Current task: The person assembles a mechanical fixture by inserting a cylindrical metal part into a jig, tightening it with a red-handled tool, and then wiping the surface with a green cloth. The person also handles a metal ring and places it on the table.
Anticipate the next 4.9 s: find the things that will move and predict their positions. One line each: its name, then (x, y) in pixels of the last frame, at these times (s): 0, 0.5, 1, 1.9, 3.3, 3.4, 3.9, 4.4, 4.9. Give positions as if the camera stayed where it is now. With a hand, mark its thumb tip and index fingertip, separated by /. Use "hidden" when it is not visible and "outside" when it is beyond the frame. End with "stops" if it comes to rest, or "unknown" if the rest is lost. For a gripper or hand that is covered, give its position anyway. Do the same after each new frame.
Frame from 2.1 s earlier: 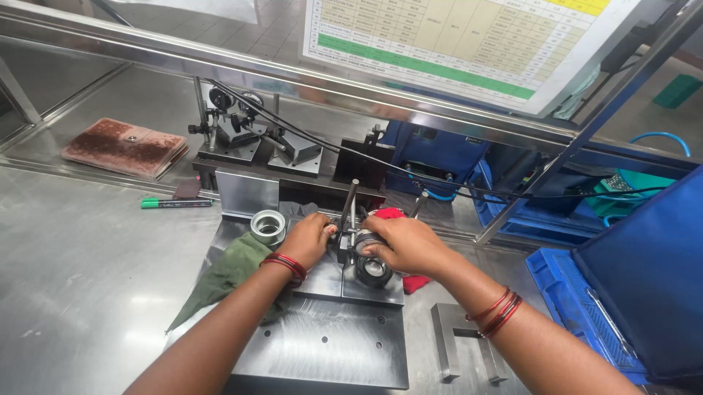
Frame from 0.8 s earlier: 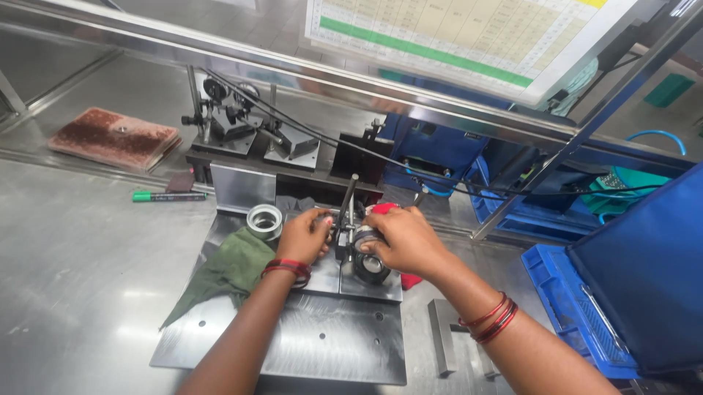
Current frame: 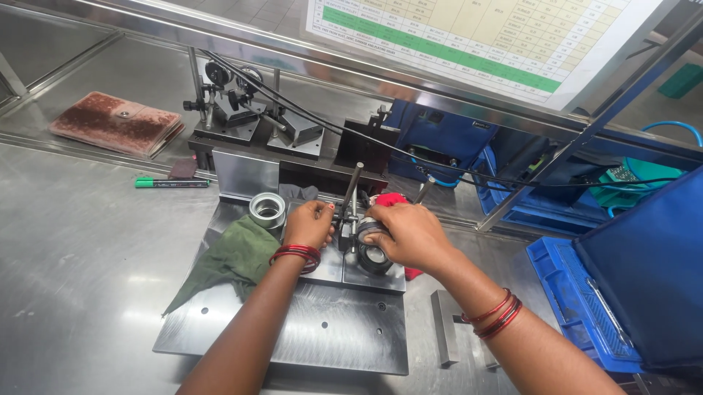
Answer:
left hand: (333, 204)/(332, 211) (329, 213)/(327, 210) (329, 215)/(328, 214) (330, 216)/(328, 211) (333, 213)/(328, 212) (331, 212)/(327, 212) (329, 223)/(328, 208) (325, 221)/(329, 205) (322, 225)/(328, 208)

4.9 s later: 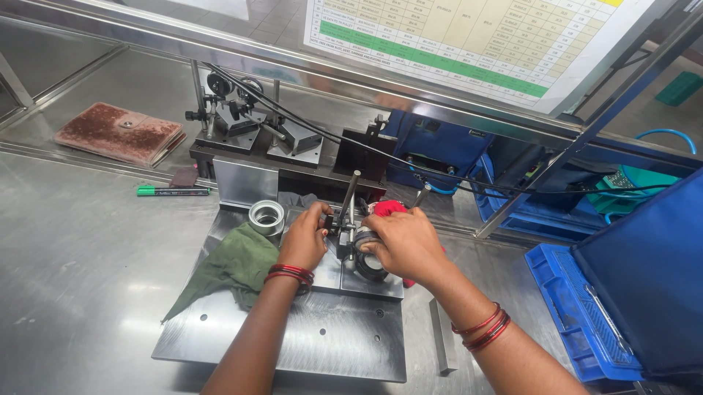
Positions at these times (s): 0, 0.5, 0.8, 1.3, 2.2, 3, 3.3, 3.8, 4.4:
left hand: (324, 231)/(329, 215) (319, 231)/(327, 216) (317, 220)/(325, 218) (329, 224)/(326, 216) (331, 235)/(326, 214) (328, 230)/(323, 217) (329, 227)/(328, 218) (322, 229)/(324, 215) (326, 204)/(324, 240)

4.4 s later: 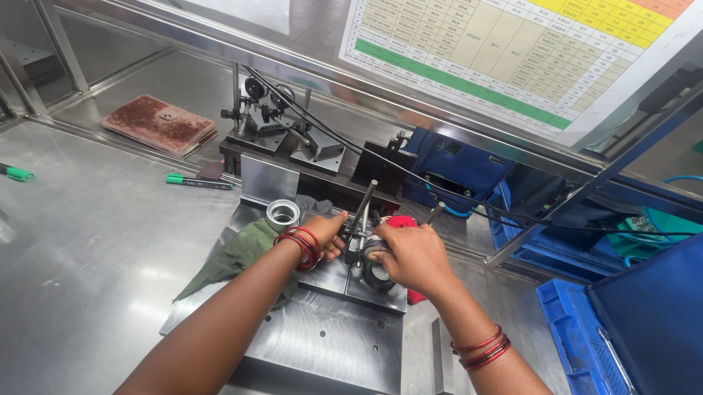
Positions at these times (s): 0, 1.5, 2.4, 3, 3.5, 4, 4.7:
left hand: (344, 212)/(338, 247) (346, 213)/(332, 243) (347, 222)/(343, 221) (339, 224)/(341, 218) (346, 219)/(341, 221) (350, 215)/(350, 225) (351, 218)/(351, 220)
right hand: (371, 258)/(378, 237) (371, 253)/(377, 232) (371, 252)/(378, 232) (373, 252)/(381, 233) (377, 244)/(382, 224) (375, 245)/(381, 225) (373, 251)/(379, 230)

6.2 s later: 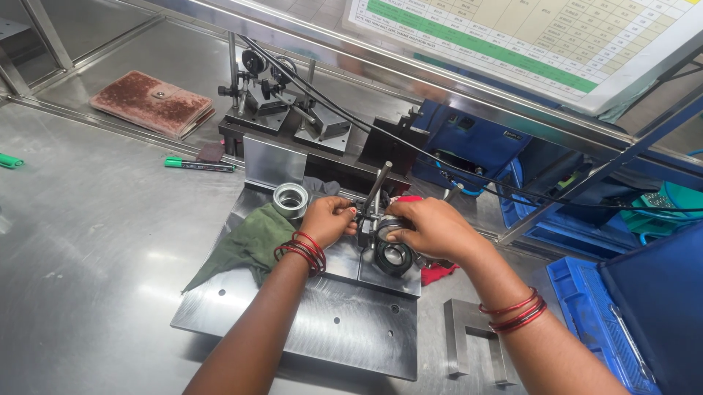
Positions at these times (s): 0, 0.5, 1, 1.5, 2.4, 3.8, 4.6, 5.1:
left hand: (354, 209)/(351, 204) (354, 208)/(352, 203) (354, 208)/(352, 203) (352, 207)/(352, 205) (351, 211)/(351, 211) (344, 210)/(347, 201) (355, 225)/(350, 202) (347, 211)/(349, 204)

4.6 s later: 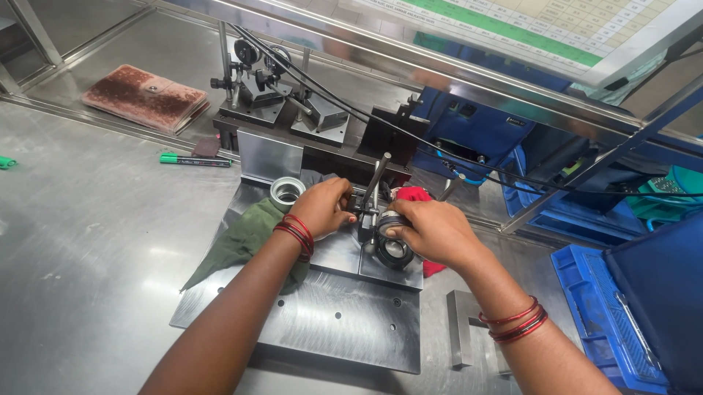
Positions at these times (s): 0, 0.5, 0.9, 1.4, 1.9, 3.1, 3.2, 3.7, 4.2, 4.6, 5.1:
left hand: (355, 221)/(349, 198) (346, 208)/(348, 199) (359, 193)/(349, 224) (357, 201)/(350, 218) (388, 180)/(366, 196) (423, 206)/(410, 208) (422, 203)/(404, 207) (418, 216)/(399, 201) (403, 237)/(414, 212) (415, 231)/(407, 213) (417, 214)/(410, 212)
right hand: (389, 233)/(393, 211) (388, 235)/(391, 214) (386, 236)/(391, 215) (387, 234)/(391, 212) (466, 223)/(464, 203) (436, 245)/(436, 218) (435, 247)/(435, 221) (434, 248)/(433, 220) (435, 250)/(436, 222) (434, 251)/(432, 224) (432, 251)/(429, 224)

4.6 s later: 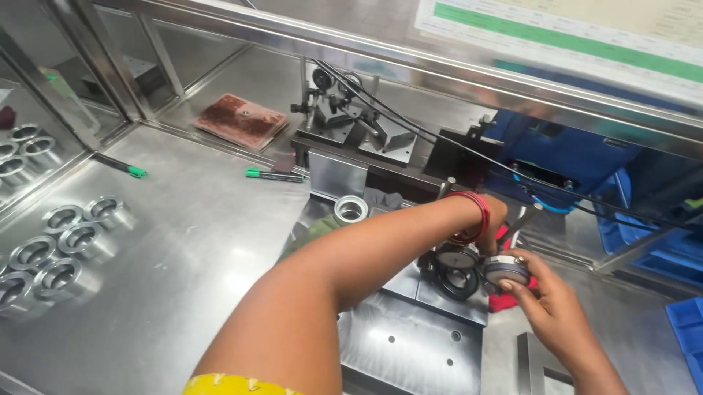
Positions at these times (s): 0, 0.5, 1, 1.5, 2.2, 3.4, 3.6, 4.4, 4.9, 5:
left hand: (485, 259)/(478, 239) (490, 240)/(481, 238) (489, 242)/(466, 235) (490, 242)/(469, 242) (491, 241)/(471, 242) (484, 238)/(473, 236) (485, 239)/(471, 235) (494, 229)/(483, 236) (490, 239)/(483, 240) (490, 235)/(483, 239)

